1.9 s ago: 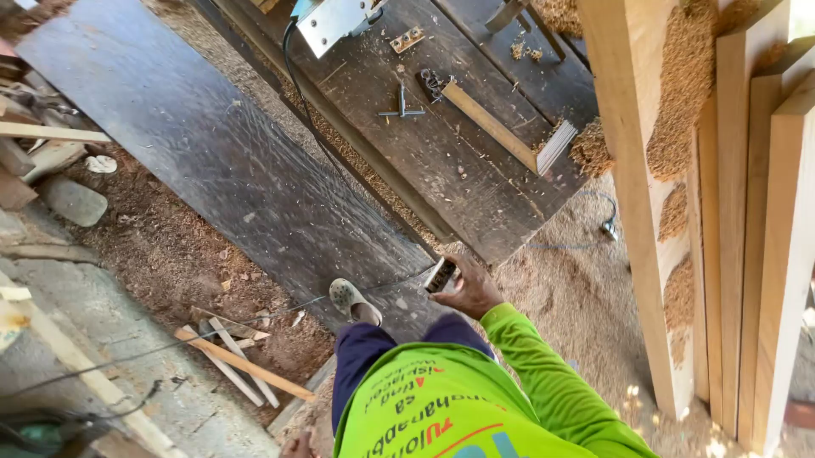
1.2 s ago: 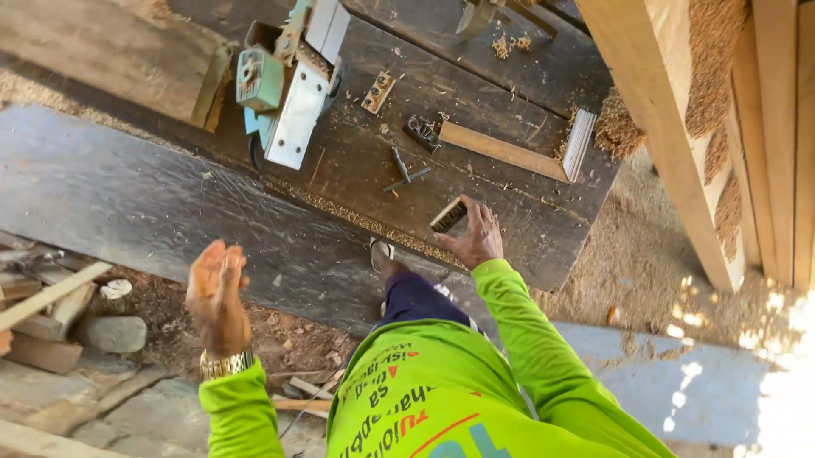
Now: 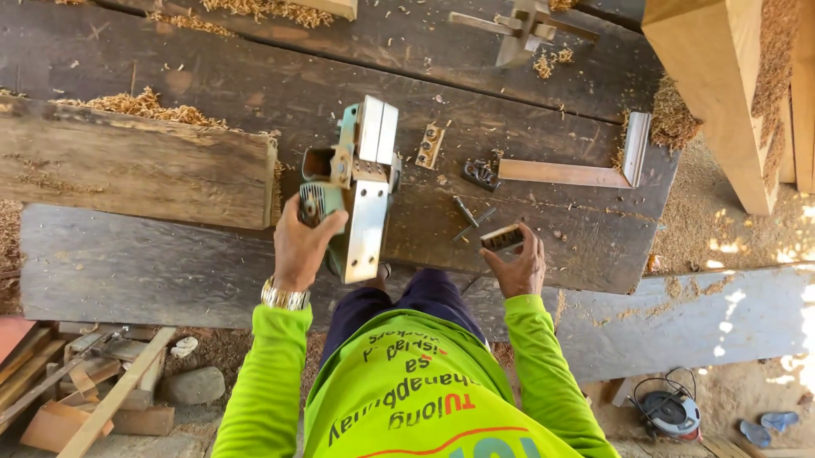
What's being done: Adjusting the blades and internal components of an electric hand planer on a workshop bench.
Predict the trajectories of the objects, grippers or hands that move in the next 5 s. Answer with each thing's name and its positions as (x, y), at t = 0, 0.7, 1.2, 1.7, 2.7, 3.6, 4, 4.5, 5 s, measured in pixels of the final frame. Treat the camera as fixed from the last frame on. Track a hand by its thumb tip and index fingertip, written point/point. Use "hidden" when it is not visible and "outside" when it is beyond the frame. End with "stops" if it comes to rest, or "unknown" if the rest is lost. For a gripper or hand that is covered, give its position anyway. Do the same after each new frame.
green electric hand planer: (357, 184) (380, 269) (390, 276) (390, 278) (392, 273) (385, 284) stops
planer blade with holder: (500, 235) (528, 254) (527, 262) (527, 264) (521, 269) (461, 276) (433, 282) (371, 259) (280, 273)
planer blade with holder: (503, 242) (525, 263) (522, 269) (527, 270) (515, 276) (453, 283) (435, 290) (470, 221) (380, 178)
left hand: (340, 214)/(314, 194) (347, 292)/(348, 271) (354, 294)/(355, 274) (355, 298)/(352, 273) (358, 298)/(352, 262) (398, 282)/(408, 274) (400, 292)/(416, 284) (340, 277)/(354, 269) (251, 287)/(263, 276)
right hand: (481, 256)/(519, 225) (507, 268)/(552, 253) (502, 272)/(549, 259) (503, 274)/(553, 262) (498, 277)/(546, 271) (435, 295)/(491, 266) (413, 311)/(467, 272) (442, 244)/(497, 213) (349, 210)/(396, 153)

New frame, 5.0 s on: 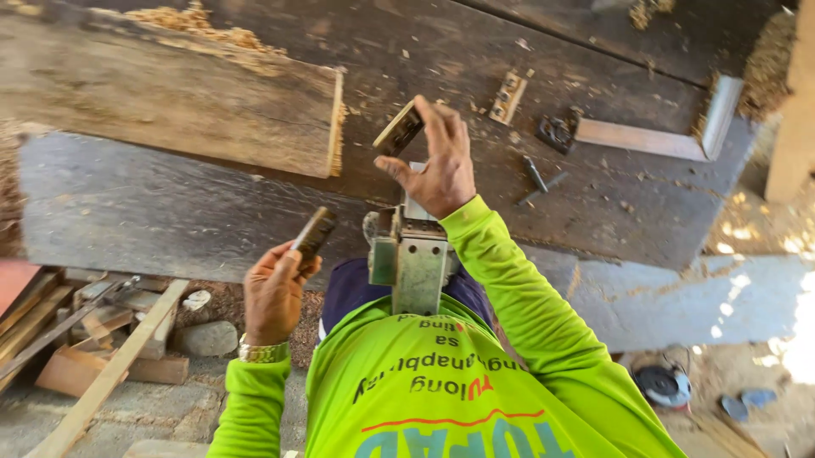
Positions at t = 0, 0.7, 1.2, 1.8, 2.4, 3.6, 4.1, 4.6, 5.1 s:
green electric hand planer: (414, 254) (414, 254) (414, 254) (420, 240) (422, 240) (418, 247) stops
planer blade with holder: (312, 235) (312, 258) (319, 251) (354, 268) (379, 270) (419, 233) (423, 229) stops
planer blade with holder: (400, 129) (301, 137) (307, 142) stops
left hand: (286, 251)/(295, 240) (295, 276)/(302, 266) (297, 264)/(301, 255) (328, 276)/(336, 265) (355, 276)/(365, 264) (398, 238)/(393, 231) (400, 236)/(395, 226) stops
right hand: (376, 161)/(421, 94) (309, 176)/(303, 105) (472, 210)/(475, 192) (460, 238)/(458, 216) (461, 241)/(464, 219) (440, 250)/(445, 249) (444, 245)/(448, 244) stops

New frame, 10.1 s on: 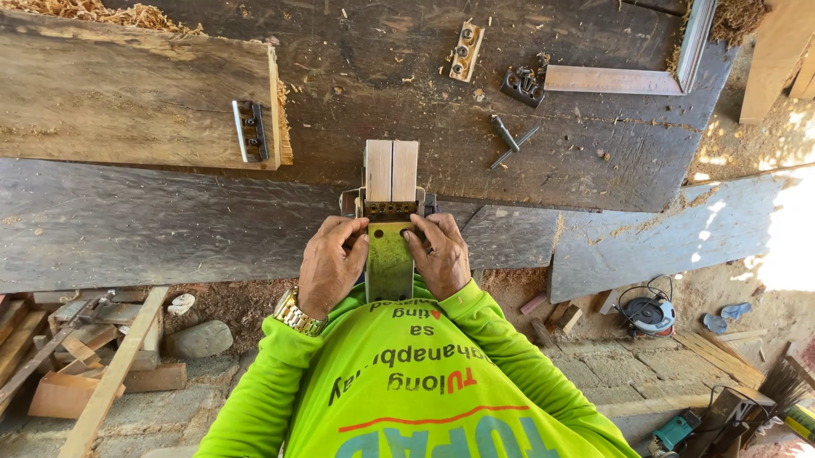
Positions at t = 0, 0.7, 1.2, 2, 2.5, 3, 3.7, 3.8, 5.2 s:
three-hole blade clamp plate: (466, 52) (466, 52) (466, 52) (466, 52) (466, 52) (466, 52) (473, 65) (460, 77) (454, 71)
left hand: (365, 236)/(363, 220) (364, 235)/(363, 221) (361, 237)/(359, 222) (332, 242)/(321, 223) (336, 236)/(325, 216) (327, 230)/(312, 208) (339, 230)/(330, 216) (339, 230)/(329, 216) (335, 225)/(326, 210)
right hand: (409, 236)/(415, 216) (409, 236)/(416, 216) (413, 242)/(420, 220) (454, 299)/(451, 282) (460, 270)/(472, 274) (456, 87)/(463, 94) (476, 91)/(478, 90) (462, 105)/(466, 98) (434, 92)/(461, 25)

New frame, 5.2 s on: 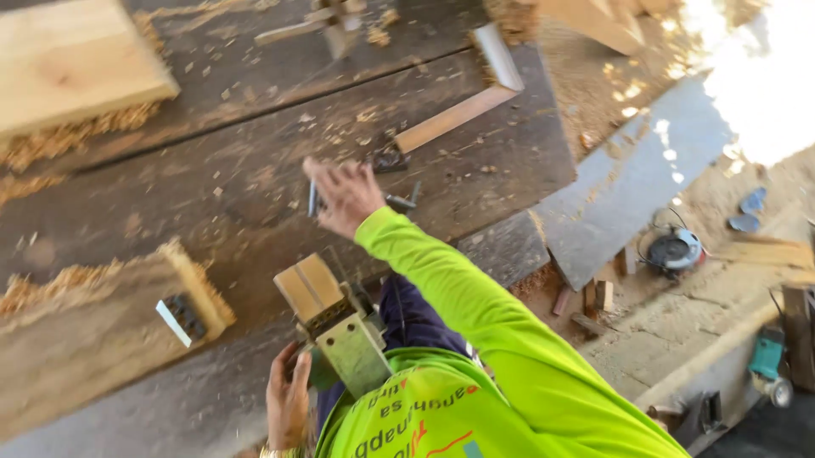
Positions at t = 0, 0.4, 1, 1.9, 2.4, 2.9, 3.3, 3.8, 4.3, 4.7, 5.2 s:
green electric hand planer: (334, 328) (335, 330) (337, 345) (324, 348) (324, 348) (324, 348) (324, 348) (324, 348) (327, 345) (326, 343) (321, 348)
three-hole blade clamp plate: (315, 196) (256, 128) (288, 308) (330, 350) (318, 337) (315, 338) (316, 337) (313, 337) (325, 331) (321, 331) (318, 336)
left hand: (302, 355)/(294, 343) (311, 356)/(300, 342) (306, 358)/(295, 344) (326, 357)/(305, 345) (319, 345)/(312, 336) (317, 344)/(312, 336) (318, 344)/(313, 336) (315, 344)/(310, 337) (315, 343)/(297, 329) (317, 343)/(302, 323) (315, 339)/(303, 321)
right hand: (321, 209)/(307, 157) (271, 153)/(313, 90) (335, 313)/(284, 279) (370, 341)/(375, 330) (358, 320)/(361, 311) (359, 317)/(359, 309) (359, 319)/(360, 311) (358, 316)/(354, 307) (405, 181)/(406, 179) (388, 159)/(388, 151) (363, 272)/(363, 272)

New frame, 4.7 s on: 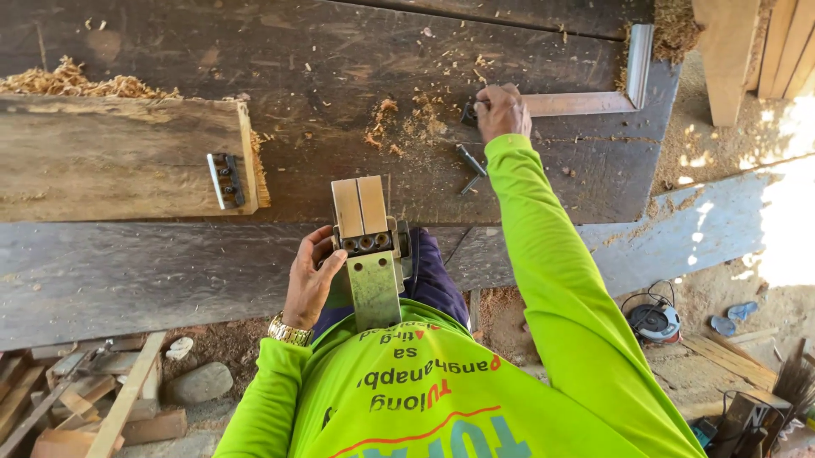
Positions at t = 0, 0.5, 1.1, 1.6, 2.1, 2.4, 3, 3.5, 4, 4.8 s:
green electric hand planer: (369, 254) (363, 258) (355, 264) (354, 264) (353, 264) (349, 264) (347, 265) (347, 268) (347, 268) (358, 263)
small metal bolt: hidden (411, 208) (379, 240) (378, 241) (374, 242) (370, 241) (369, 243) (372, 245) hidden hidden
left hand: (342, 252)/(329, 227) (341, 248)/(331, 226) (340, 248)/(330, 226) (341, 247)/(331, 226) (343, 248)/(331, 225) (342, 249)/(330, 225) (343, 248)/(329, 225) (344, 247)/(328, 225) (349, 244)/(328, 223) (360, 239)/(336, 214)
right hand: (479, 105)/(482, 97) (420, 204)/(419, 204) (388, 246)/(385, 236) (387, 245)/(384, 235) (379, 244)/(384, 235) (370, 239)/(387, 235) (370, 241)/(383, 235) (376, 246)/(382, 238) (374, 248)/(379, 237) (379, 244)/(387, 234)

